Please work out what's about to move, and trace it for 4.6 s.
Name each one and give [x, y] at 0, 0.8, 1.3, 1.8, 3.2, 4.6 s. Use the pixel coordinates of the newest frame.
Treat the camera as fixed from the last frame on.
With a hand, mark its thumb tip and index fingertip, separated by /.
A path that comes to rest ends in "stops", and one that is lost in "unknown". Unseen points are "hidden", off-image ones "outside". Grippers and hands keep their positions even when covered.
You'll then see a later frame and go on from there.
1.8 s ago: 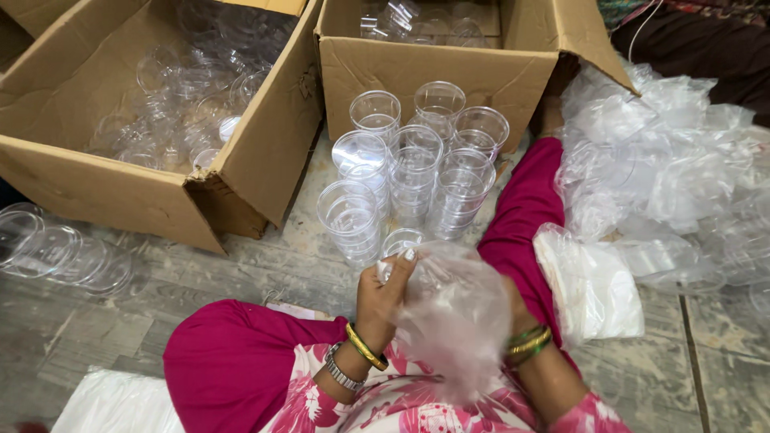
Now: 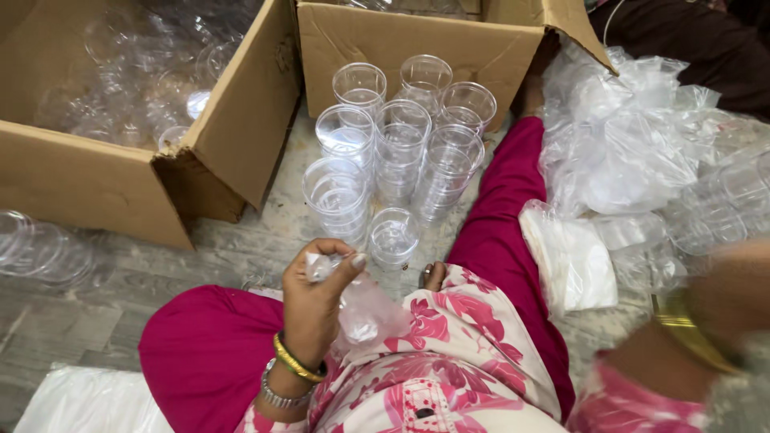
bunch of clear plastic bags: [359, 307] [377, 287] [390, 308] [352, 240] [390, 304] [332, 305]
clear plastic cup: [336, 189] [336, 189] [336, 189] [336, 189] [598, 193] hidden
left hand: [358, 260]/[349, 253] [352, 258]/[345, 251] [339, 238]/[356, 261] [301, 198]/[307, 205] [381, 258]/[384, 237] [319, 240]/[312, 226]
right hand: [699, 168]/[724, 98] [410, 237]/[405, 232] [415, 203]/[412, 225] [363, 169]/[369, 160] [622, 164]/[610, 170] [442, 113]/[468, 77]

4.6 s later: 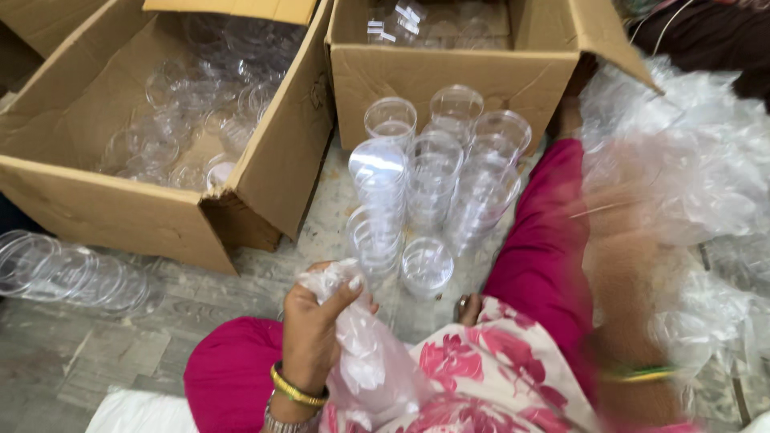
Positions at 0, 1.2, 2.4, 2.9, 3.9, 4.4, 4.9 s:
bunch of clear plastic bags: [367, 349] [368, 343] [419, 330] [416, 335] [429, 352] [452, 337] [396, 316]
clear plastic cup: [426, 265] [426, 265] hidden [421, 254] [522, 366] [657, 261] hidden
left hand: [354, 281]/[347, 266] [339, 272]/[333, 268] [374, 287]/[397, 282] [383, 282]/[382, 280] [406, 276]/[419, 279] [408, 280]/[414, 266] [371, 260]/[376, 253]
right hand: [478, 152]/[505, 115] [398, 273]/[393, 271] [462, 227]/[452, 231] [432, 261]/[430, 234] [534, 267]/[515, 272] [648, 238]/[658, 231] [431, 276]/[424, 264]

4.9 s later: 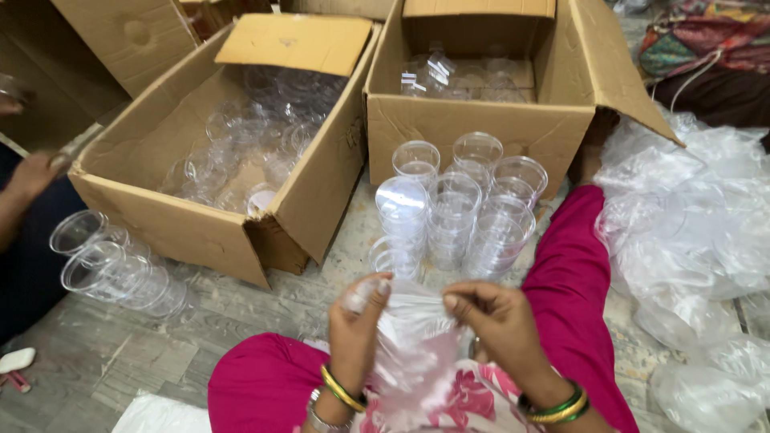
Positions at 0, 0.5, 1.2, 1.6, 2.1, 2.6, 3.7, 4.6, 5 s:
bunch of clear plastic bags: [409, 343] [436, 344] [512, 298] [483, 307] [476, 373] [492, 351] [433, 352] [418, 342] [382, 311]
clear plastic cup: [504, 226] [504, 226] [504, 226] [504, 288] [544, 398] [698, 259] stops
left hand: [389, 286]/[394, 281] [416, 283]/[423, 286] [463, 256]/[467, 257] [467, 264]/[473, 263] [474, 325]/[475, 318] [456, 308]/[462, 301] [407, 303]/[399, 303] [367, 284]/[386, 288] [363, 284]/[369, 281]
right hand: [445, 307]/[439, 295] [471, 291]/[465, 297] [553, 223]/[568, 209] [543, 256]/[540, 248] [602, 304]/[589, 310] [562, 285]/[564, 269] [439, 286]/[441, 280] [440, 245]/[436, 262] [420, 254]/[427, 244]

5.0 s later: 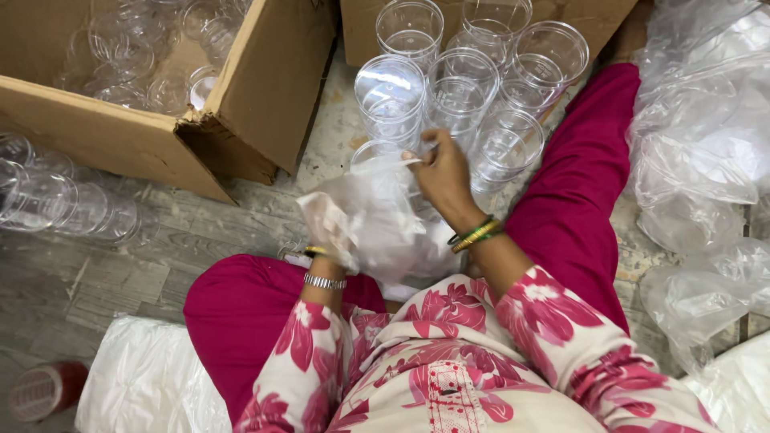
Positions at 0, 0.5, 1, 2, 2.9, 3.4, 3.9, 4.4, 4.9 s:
bunch of clear plastic bags: [367, 223] [417, 234] [430, 263] [411, 268] [396, 232] [410, 252] [458, 297] [440, 299] [433, 276]
clear plastic cup: [383, 168] [472, 193] [596, 251] hidden hidden hidden hidden hidden hidden
left hand: [344, 193]/[351, 190] [386, 209]/[394, 223] [438, 237]/[434, 197] [384, 234]/[375, 233] [357, 197]/[358, 197] [374, 206]/[378, 196] [452, 257]/[460, 259] [445, 264]/[433, 272] [447, 256]/[437, 258]
right hand: [408, 159]/[417, 146] [467, 209]/[443, 193] [721, 201]/[701, 198] [453, 231]/[446, 215] [413, 170]/[424, 156] [446, 186]/[435, 176] [568, 225]/[562, 206] [585, 35]/outside [566, 39]/outside

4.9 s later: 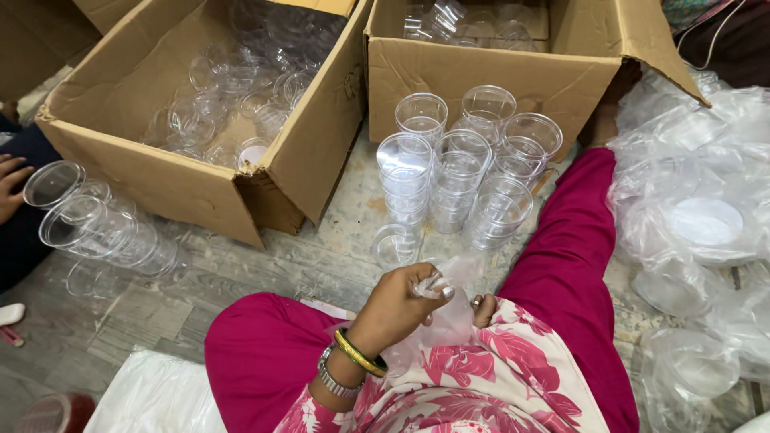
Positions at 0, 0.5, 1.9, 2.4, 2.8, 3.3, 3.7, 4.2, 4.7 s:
bunch of clear plastic bags: [439, 313] [424, 279] [478, 316] [459, 338] [453, 336] [437, 318] [450, 314] [417, 291] [399, 301]
left hand: [452, 294]/[443, 298] [504, 319]/[513, 287] [416, 238]/[431, 209] [400, 250]/[405, 231] [415, 288]/[409, 287] [399, 271]/[407, 280] [405, 275]/[422, 286] [418, 292]/[420, 289] [413, 284]/[416, 273]
right hand: [549, 126]/[587, 70] [516, 338]/[528, 251] [497, 285]/[482, 256] [428, 268]/[429, 269] [451, 286]/[451, 282] [459, 265]/[454, 274] [481, 236]/[471, 249] [471, 266]/[463, 252] [466, 269]/[456, 259]

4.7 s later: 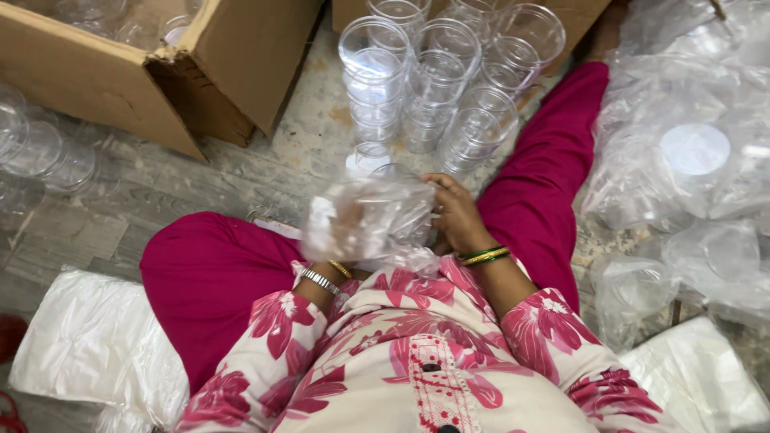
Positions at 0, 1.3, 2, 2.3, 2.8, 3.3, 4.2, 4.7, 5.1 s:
bunch of clear plastic bags: [361, 223] [411, 227] [400, 227] [388, 222] [377, 208] [380, 214] [728, 144] hidden hidden
clear plastic cup: [369, 161] [369, 161] [369, 161] [369, 161] [370, 184] [370, 199] [694, 144] hidden hidden
pile of bagged plastic cups: [686, 126] [686, 126] [686, 126] [686, 126] [686, 126] [686, 126] [686, 126] [715, 171] [717, 141]
left hand: [376, 206]/[380, 194] [365, 174]/[376, 150] [367, 197]/[363, 177] [342, 185]/[353, 187] [353, 164]/[346, 169] [354, 167]/[358, 175] [364, 205]/[367, 187] [320, 220]/[322, 210] [331, 226]/[332, 217]
right hand: [432, 192]/[422, 181] [733, 156]/[744, 155] [405, 180]/[406, 161] [399, 178]/[391, 185] [421, 155]/[434, 149] [410, 177]/[402, 165] outside [615, 256]/[711, 271] [607, 186]/[705, 204]

